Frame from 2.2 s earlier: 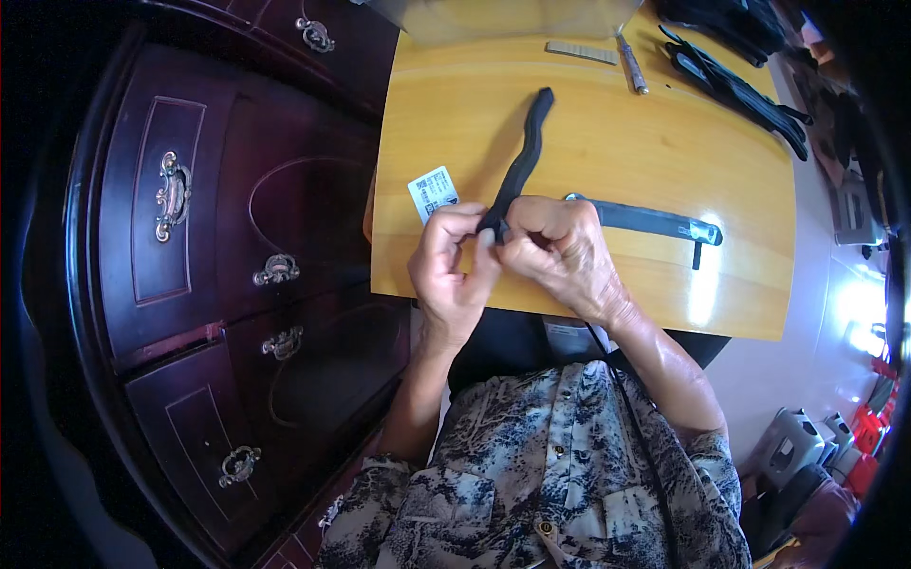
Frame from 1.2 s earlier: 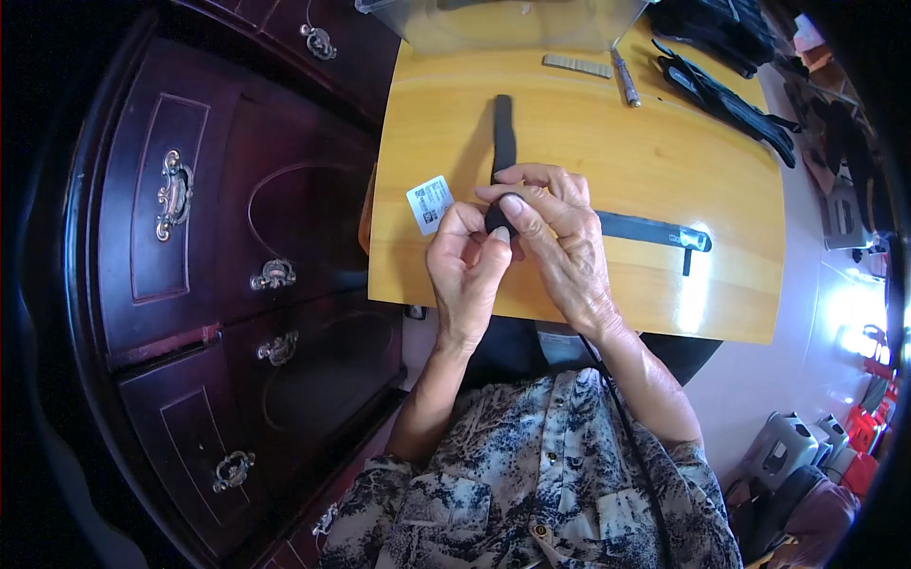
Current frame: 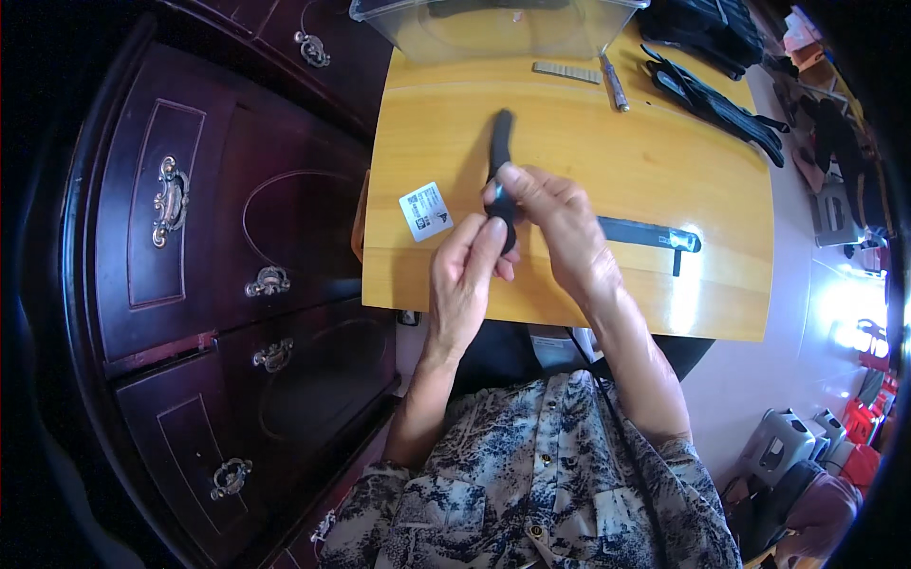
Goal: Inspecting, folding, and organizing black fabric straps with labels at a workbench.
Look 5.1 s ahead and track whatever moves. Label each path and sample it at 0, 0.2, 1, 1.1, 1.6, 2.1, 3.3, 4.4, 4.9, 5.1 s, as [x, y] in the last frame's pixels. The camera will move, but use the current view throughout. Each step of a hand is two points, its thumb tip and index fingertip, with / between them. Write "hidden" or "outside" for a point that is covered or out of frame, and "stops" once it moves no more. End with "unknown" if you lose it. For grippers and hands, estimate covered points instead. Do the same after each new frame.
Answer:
black fabric strap stack: [500, 174] [490, 170] [527, 165] [533, 160] [471, 182] [462, 197] [495, 163] [551, 160] [579, 179] [582, 179]
left hand: [496, 221]/[514, 240] [492, 229]/[506, 252] [481, 219]/[511, 241] [490, 217]/[516, 242] [479, 233]/[487, 268] [476, 259]/[481, 283] [488, 276]/[486, 259] [542, 271]/[555, 265] [528, 261]/[558, 261] [518, 257]/[555, 267]
right hand: [505, 181]/[490, 209] [510, 170]/[487, 201] [509, 208]/[501, 206] [512, 195]/[507, 200] [494, 176]/[466, 205] [485, 196]/[460, 216] [512, 287]/[520, 211] [570, 247]/[566, 232] [586, 235]/[572, 245] [585, 228]/[571, 242]

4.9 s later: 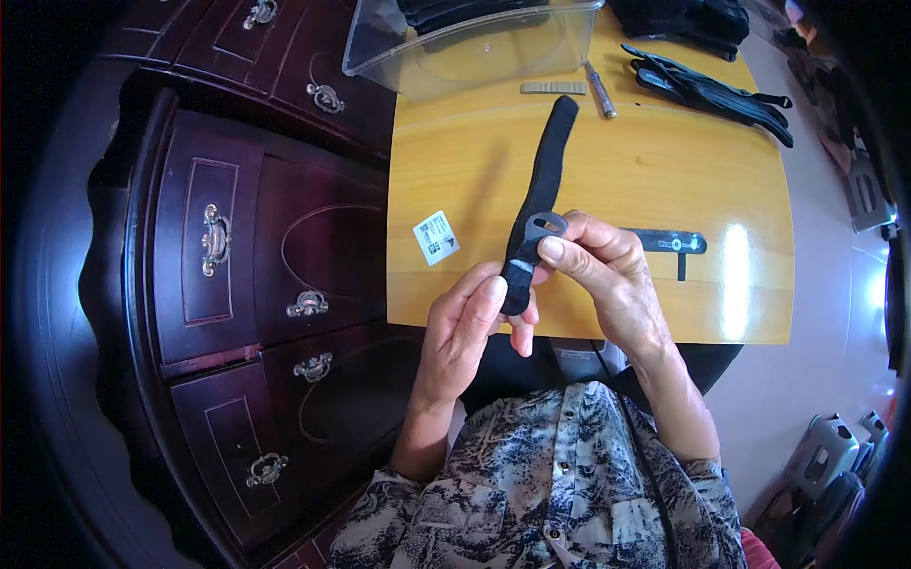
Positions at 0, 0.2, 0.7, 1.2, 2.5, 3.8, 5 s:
black fabric strap stack: [541, 196] [544, 196] [537, 198] [604, 269] [484, 358] [443, 248] [422, 191]
left hand: [494, 278]/[534, 275] [485, 275]/[531, 280] [499, 269]/[509, 274] [503, 404]/[523, 386] [448, 358]/[475, 397] [394, 319]/[422, 301] [432, 290]/[415, 258]
right hand: [550, 249]/[542, 259] [548, 243]/[541, 256] [539, 281]/[550, 261] [507, 385]/[529, 387] [475, 318]/[530, 388] [461, 220]/[496, 307] [462, 282]/[444, 244]

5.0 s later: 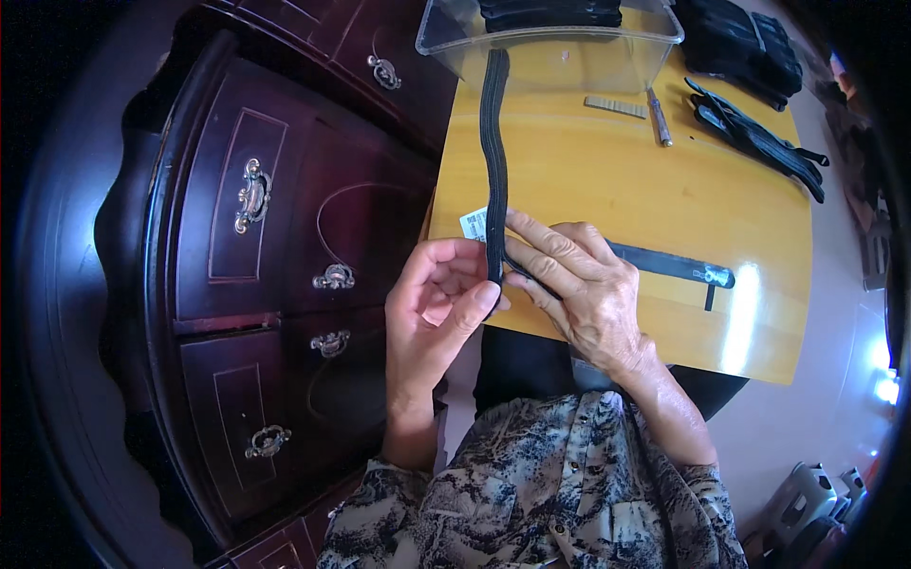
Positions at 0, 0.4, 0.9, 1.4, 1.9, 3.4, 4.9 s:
black fabric strap stack: [497, 185] [508, 186] [528, 165] [561, 180] [583, 177] hidden [487, 136]
left hand: [496, 285]/[480, 249] [529, 276]/[502, 216] [555, 249]/[537, 188] [564, 206]/[577, 172] [595, 197]/[606, 183] [449, 39]/[488, 49] [382, 41]/[445, 29]
right hand: [519, 281]/[510, 240] [570, 237]/[554, 219] [597, 217]/[579, 216] [618, 167]/[606, 179] [655, 169]/[658, 170] [453, 75]/[473, 91] [765, 298]/[730, 301]

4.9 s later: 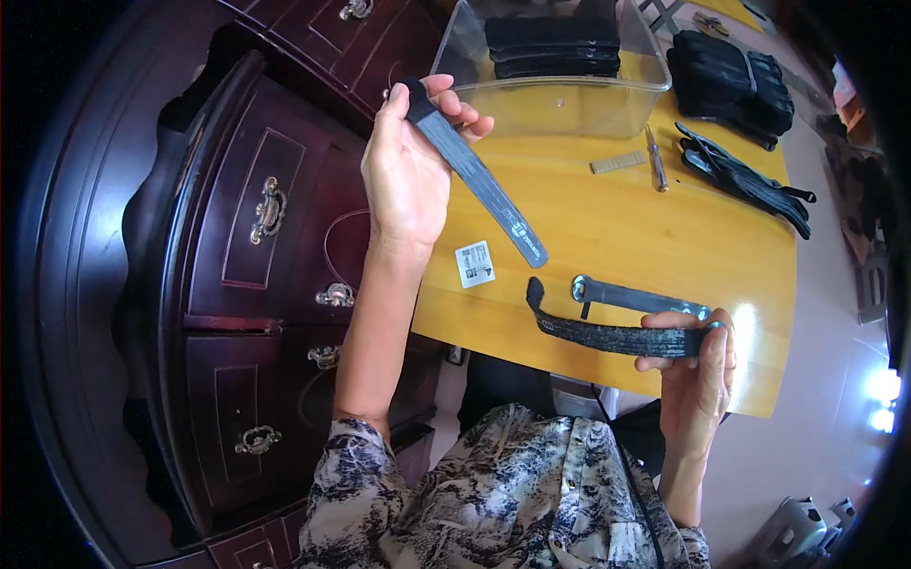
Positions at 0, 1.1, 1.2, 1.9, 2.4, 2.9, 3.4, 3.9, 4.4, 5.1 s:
black fabric strap stack: [477, 178] [561, 206] [561, 206] [561, 206] [561, 206] [561, 206] [561, 206] [561, 206] [561, 206] [546, 207]
black strap with printed label: [619, 339] [602, 330] [603, 330] [595, 301] [569, 288] [572, 281] [550, 268] [537, 270] [564, 157] [508, 154]
left hand: [394, 88]/[448, 79] [538, 260]/[538, 235] [562, 289]/[571, 268] [509, 320]/[517, 311] [492, 304]/[491, 301] [467, 285]/[462, 268] [448, 253]/[471, 246] [441, 254]/[464, 250] [459, 176]/[484, 167] [452, 166]/[455, 160]
right hand: [727, 327]/[694, 331] [696, 308]/[669, 304] [694, 308]/[667, 303] [700, 262]/[678, 267] [665, 315]/[677, 300] [669, 278]/[654, 263] [659, 265]/[645, 256] [647, 263]/[636, 253] [679, 176]/[660, 163] [569, 224]/[563, 198]

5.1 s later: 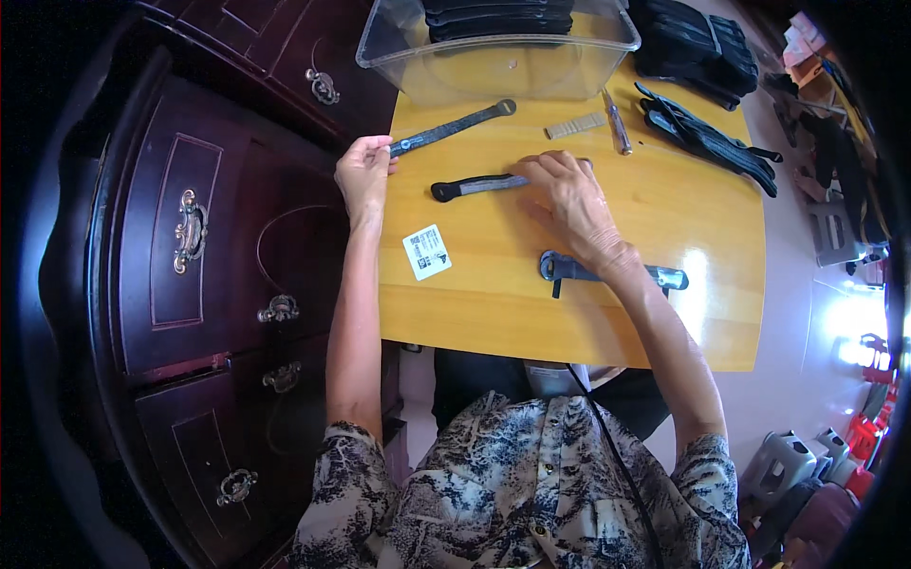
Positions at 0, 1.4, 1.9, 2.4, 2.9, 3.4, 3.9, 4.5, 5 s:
black fabric strap stack: [501, 182] [463, 323] [477, 338] [505, 342] [500, 316] [530, 309] [522, 287] [523, 302] [512, 305]
left hand: [389, 148]/[391, 141] [441, 296]/[479, 259] [485, 312]/[478, 285] [516, 315]/[517, 300] [517, 314]/[509, 288] [529, 314]/[522, 305] [515, 295]/[510, 299] [514, 310]/[512, 298] [508, 287]/[534, 265]
right hand: [528, 199]/[520, 171] [511, 292]/[513, 260] [510, 314]/[505, 289] [537, 309]/[540, 303] [542, 312]/[555, 309] [536, 328]/[558, 337] [526, 299]/[540, 324] [533, 324]/[553, 338] [521, 317]/[545, 329]

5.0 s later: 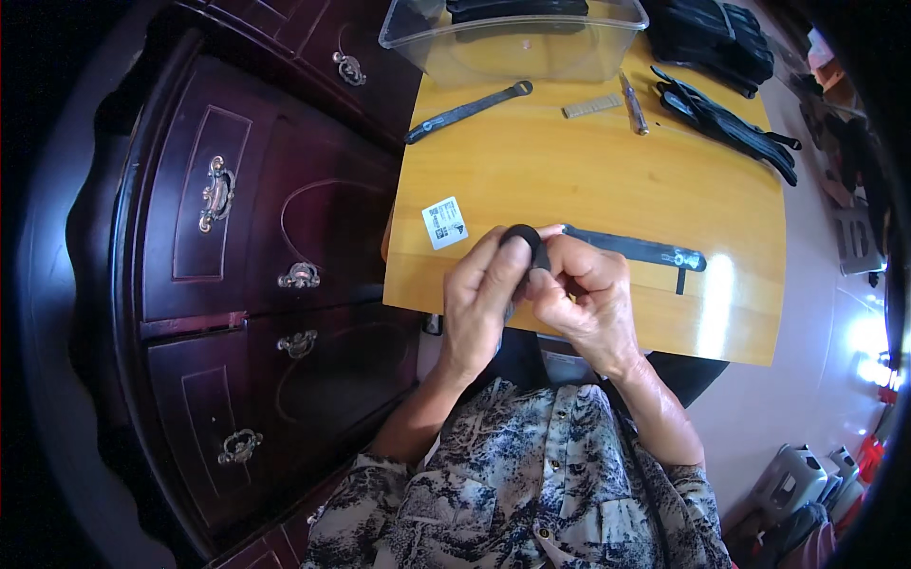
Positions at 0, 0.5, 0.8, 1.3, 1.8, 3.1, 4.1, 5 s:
black fabric strap stack: [524, 263] [472, 260] [472, 258] [387, 188] [383, 146] [549, 141] stops
black strap with printed label: [468, 110] [468, 110] [468, 110] [468, 110] [468, 110] [468, 110] [477, 117] [479, 128]
black strap with grey backing: hidden [510, 286] [509, 289] [458, 294] [639, 243] [567, 177] [477, 114] [483, 126]
left hand: [518, 240]/[548, 226] [388, 165]/[457, 164] [391, 155]/[462, 153] [306, 106]/[351, 101] [296, 82]/[347, 67] [544, 216]/[546, 191] [434, 135]/[431, 128] [470, 134]/[466, 132]
right hand: [534, 278]/[558, 292] [526, 300]/[532, 311] [545, 284]/[530, 298] [514, 365]/[511, 359] [729, 223]/[699, 223] [655, 157]/[628, 176] [530, 96]/[542, 99] [515, 102]/[526, 76]

